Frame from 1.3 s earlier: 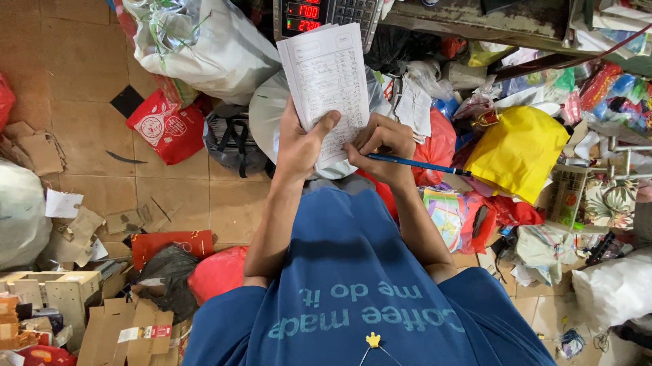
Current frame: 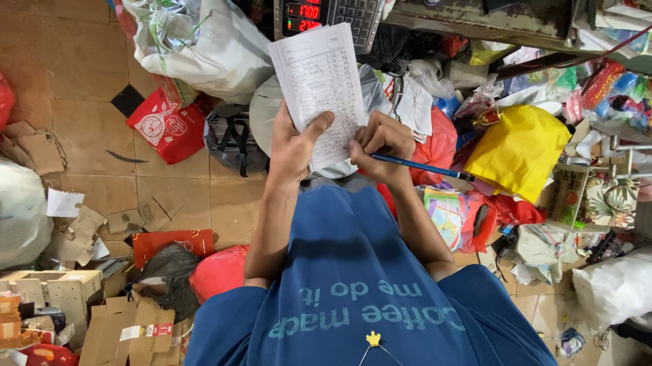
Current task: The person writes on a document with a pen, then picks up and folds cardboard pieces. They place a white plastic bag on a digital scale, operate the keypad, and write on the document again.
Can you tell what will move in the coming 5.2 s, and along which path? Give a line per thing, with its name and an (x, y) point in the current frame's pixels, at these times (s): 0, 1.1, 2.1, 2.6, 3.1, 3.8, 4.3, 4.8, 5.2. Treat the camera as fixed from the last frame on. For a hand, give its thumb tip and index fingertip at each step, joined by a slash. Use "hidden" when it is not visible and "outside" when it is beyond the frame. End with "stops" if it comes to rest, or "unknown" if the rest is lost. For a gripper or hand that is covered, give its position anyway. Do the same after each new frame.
white paper notepad: (320, 94) (323, 96) (287, 97) (291, 101) (292, 107) (288, 106) (290, 104) (292, 99) (295, 95)
blue pen: (416, 165) (433, 164) (398, 164) (393, 162) (391, 165) (399, 158) (396, 164) (401, 157) (408, 158)
left hand: (330, 114)/(318, 89) (330, 119)/(320, 93) (313, 139)/(291, 112) (317, 142)/(293, 113) (319, 146)/(296, 121) (317, 147)/(293, 121) (319, 145)/(293, 120) (322, 140)/(297, 115) (324, 137)/(300, 111)
right hand: (349, 139)/(371, 152) (369, 141)/(391, 154) (337, 141)/(357, 149) (330, 143)/(353, 151) (330, 145)/(352, 154) (335, 144)/(358, 154) (339, 138)/(359, 151) (345, 133)/(364, 147) (349, 135)/(371, 143)

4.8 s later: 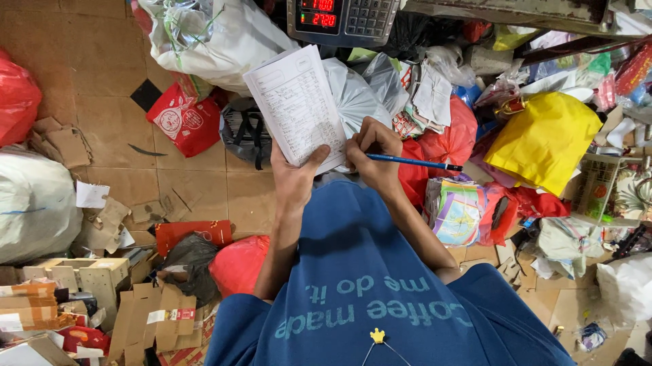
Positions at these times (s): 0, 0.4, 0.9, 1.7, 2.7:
white paper notepad: (296, 108) (299, 103) (304, 98) (306, 91) (301, 99)
blue pen: (407, 161) (414, 162) (418, 158) (422, 153) (433, 156)
left hand: (327, 147)/(302, 122) (329, 143)/(304, 119) (333, 140)/(310, 114) (334, 135)/(312, 108) (328, 139)/(304, 113)
right hand: (350, 139)/(370, 152) (354, 141)/(376, 148) (352, 139)/(375, 148) (357, 132)/(380, 144) (402, 126)/(376, 128)

